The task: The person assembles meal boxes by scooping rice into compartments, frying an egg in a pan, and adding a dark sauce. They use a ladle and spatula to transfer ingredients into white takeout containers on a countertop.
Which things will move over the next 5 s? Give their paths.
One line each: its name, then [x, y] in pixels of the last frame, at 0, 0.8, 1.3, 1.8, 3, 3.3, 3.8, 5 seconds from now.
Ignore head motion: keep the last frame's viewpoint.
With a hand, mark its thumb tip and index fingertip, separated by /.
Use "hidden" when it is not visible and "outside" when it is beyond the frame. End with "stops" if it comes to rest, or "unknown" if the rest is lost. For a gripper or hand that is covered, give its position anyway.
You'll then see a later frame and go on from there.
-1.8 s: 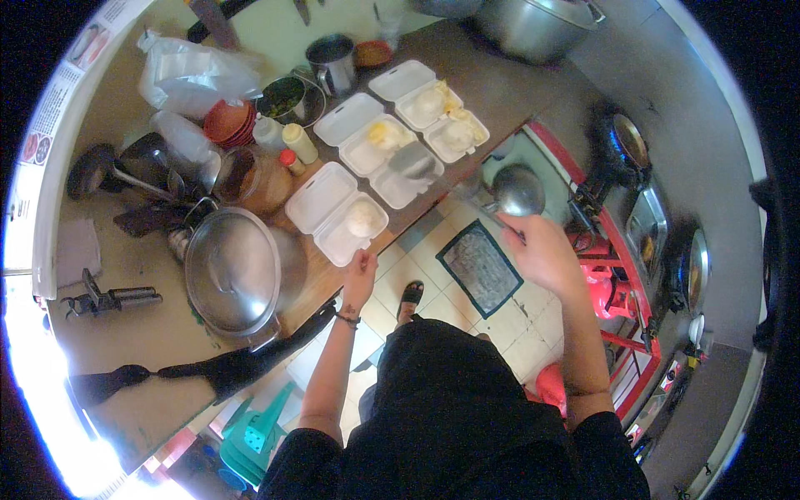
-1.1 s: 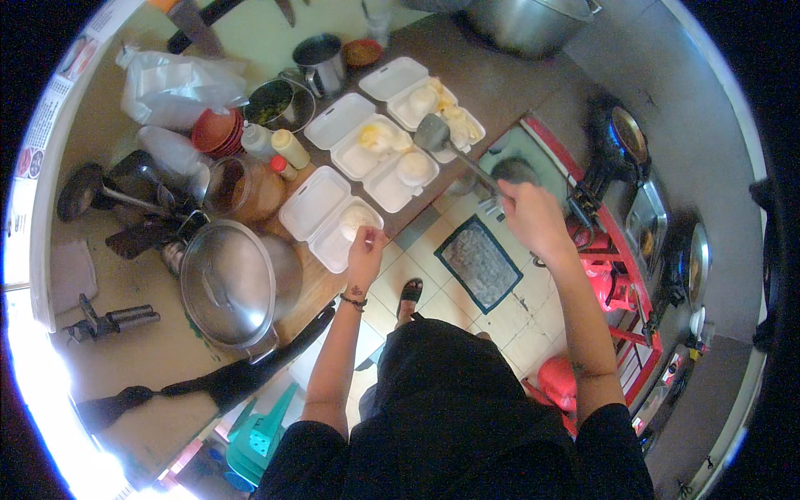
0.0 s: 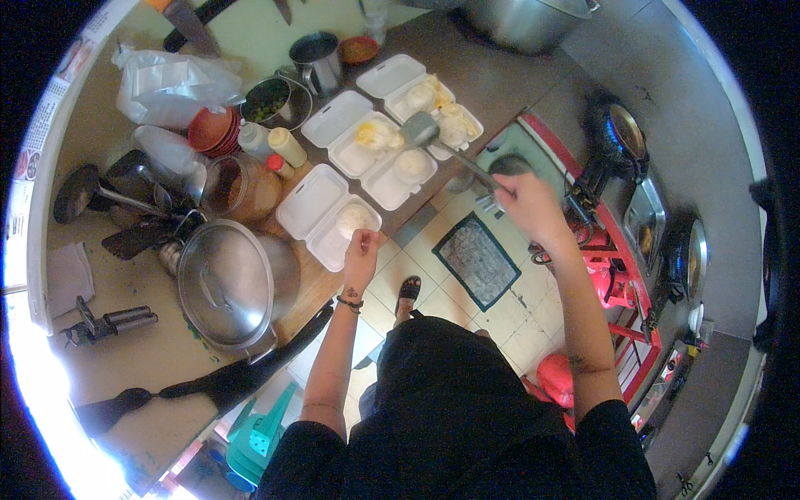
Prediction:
long metal spatula: [460, 159] [432, 146] [446, 150] [435, 135] [624, 354] [636, 471] [652, 464] [635, 461]
left hand: [375, 235]/[372, 237] [374, 239]/[371, 242] [374, 241]/[371, 244] [370, 244]/[367, 247] [448, 312]/[443, 312] [449, 304]/[446, 301] [495, 346]/[494, 336] [547, 317]/[544, 308]
right hand: [502, 194]/[498, 179] [476, 190]/[467, 170] [486, 206]/[482, 183] [475, 191]/[469, 169] [603, 397]/[600, 384] [620, 485]/[611, 485] [653, 466]/[648, 471] [624, 467]/[623, 467]

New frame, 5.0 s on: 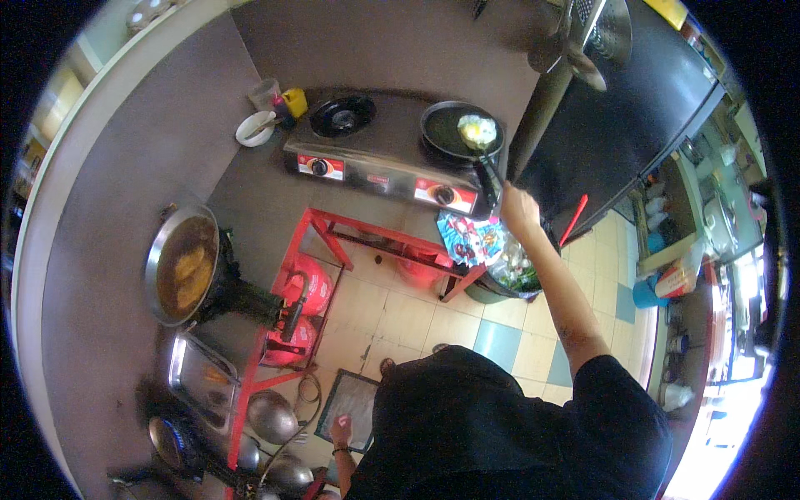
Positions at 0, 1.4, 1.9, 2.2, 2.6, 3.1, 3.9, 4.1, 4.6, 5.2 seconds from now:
long metal spatula: [492, 169] [506, 153] [517, 154] [522, 158] [519, 150] [513, 151] [484, 157] [427, 181] outside outside
fried egg: [476, 130] [464, 115] [471, 116] [476, 122] [473, 115] [468, 117] [420, 126] [346, 154] outside outside
left hand: [350, 417]/[344, 416] [417, 418]/[411, 419] [433, 227]/[425, 230] [436, 199]/[426, 202] [432, 245]/[411, 236] [405, 479]/[396, 488] [435, 446]/[423, 453] [448, 452]/[435, 458] outside outside
right hand: [509, 197]/[508, 190] [528, 178]/[524, 174] [545, 181]/[539, 170] [551, 187]/[546, 179] [550, 181]/[543, 169] [542, 182]/[536, 168] [526, 181]/[517, 169] [500, 204]/[482, 187] [341, 484]/[320, 481] outside

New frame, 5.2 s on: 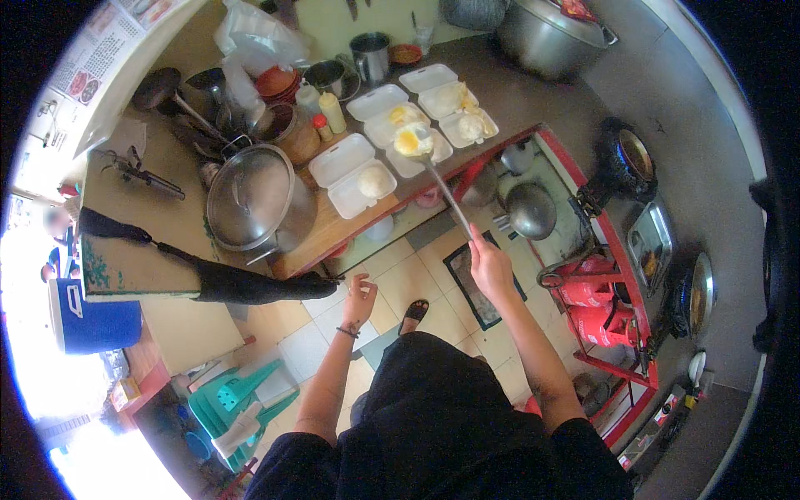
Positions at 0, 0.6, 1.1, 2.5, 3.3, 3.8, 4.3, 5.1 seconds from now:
long metal spatula: [446, 192] [444, 198] [435, 180] [630, 484] outside outside outside outside
fried egg: [412, 141] [409, 151] [395, 155] hidden hidden hidden hidden hidden
left hand: [375, 287]/[366, 276] [377, 289]/[369, 277] [375, 291]/[369, 284] [586, 319]/[594, 318] unknown
right hand: [472, 245]/[474, 225] [470, 245]/[471, 224] [463, 206]/[465, 205] [597, 491]/[596, 489] outside outside outside outside

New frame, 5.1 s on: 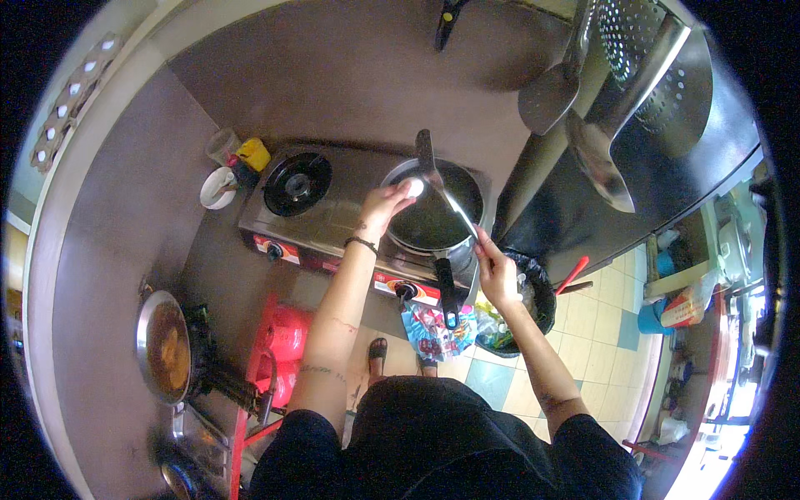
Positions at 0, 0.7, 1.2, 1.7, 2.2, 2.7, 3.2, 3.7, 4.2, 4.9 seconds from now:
long metal spatula: [450, 200] [411, 153] [401, 168] [404, 158] [426, 155] [469, 238] [320, 415] [340, 421] [496, 305] [537, 291]
white egg in its shell: [414, 186] [412, 192] [413, 204] [397, 191] [423, 238] hidden hidden hidden hidden hidden
left hand: [408, 185]/[412, 187] [416, 202]/[411, 186] [419, 215]/[417, 192] [408, 196]/[397, 180] [425, 252]/[416, 227] [493, 347]/[486, 316] [296, 466]/[302, 452] [356, 491]/[360, 488] [396, 335]/[387, 333] [405, 284]/[402, 293]
right hand: [478, 249]/[479, 229] [420, 196]/[424, 186] [414, 209]/[424, 199] [416, 198]/[430, 178] [455, 229]/[461, 213] [499, 327]/[497, 321] [338, 481]/[330, 471] [361, 491]/[366, 492] [495, 412]/[493, 404] [548, 368]/[543, 368]

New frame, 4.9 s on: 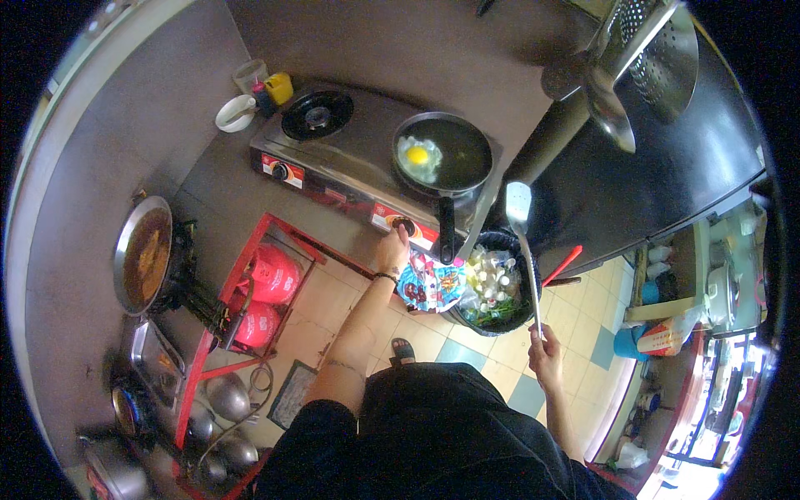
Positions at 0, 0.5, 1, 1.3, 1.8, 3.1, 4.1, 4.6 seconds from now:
long metal spatula: [529, 265] [517, 260] [414, 238] [250, 355] [164, 399] [176, 384] stops
black stove knob: [404, 226] [403, 226] [399, 231] [399, 231] [399, 231] [421, 216] [439, 200] [407, 225]
left hand: [402, 227]/[396, 238] [399, 222]/[404, 237] [369, 360]/[358, 340] [353, 425]/[355, 416] [289, 460]/[299, 462] [323, 486]/[326, 485] [331, 486]/[332, 484] [265, 465]/[266, 463]
right hand: [535, 332]/[529, 333] [528, 326]/[524, 324] [470, 311]/[463, 300] [328, 381]/[323, 370] [206, 406]/[197, 393] [430, 224]/[449, 213] [442, 216]/[452, 212] [164, 359]/[166, 351]

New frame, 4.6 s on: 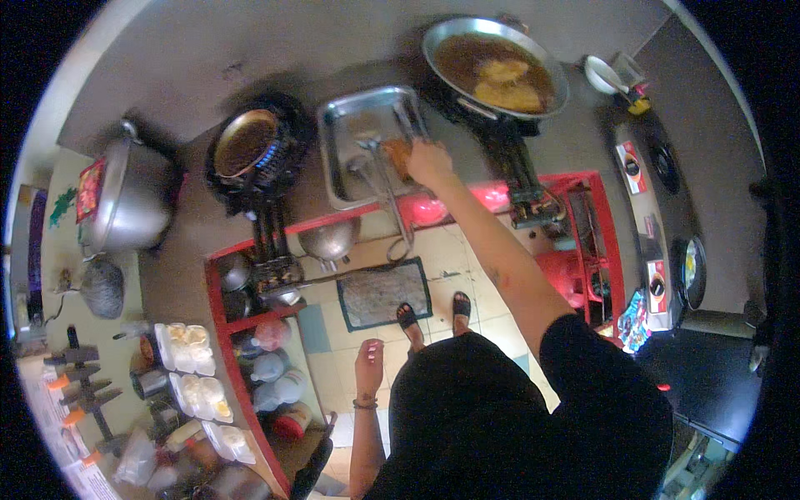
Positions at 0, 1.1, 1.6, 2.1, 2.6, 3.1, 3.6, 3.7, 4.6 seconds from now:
long metal tongs: [406, 122] [460, 208] [554, 195] [612, 136] [607, 134] [595, 139] stops
left hand: [379, 346]/[379, 344] [442, 311]/[425, 293] [487, 273]/[485, 258] [535, 211]/[534, 208] [543, 207]/[540, 205] [545, 205]/[543, 203] [546, 205]/[545, 205] [547, 206]/[545, 205] [312, 244]/[309, 247]
right hand: [410, 153]/[416, 150] [427, 239]/[425, 260] [564, 234]/[531, 255] [639, 186]/[636, 167] [633, 168]/[628, 162] [620, 171]/[613, 165] [618, 170]/[612, 163] [619, 170]/[612, 162] [615, 180]/[607, 182]

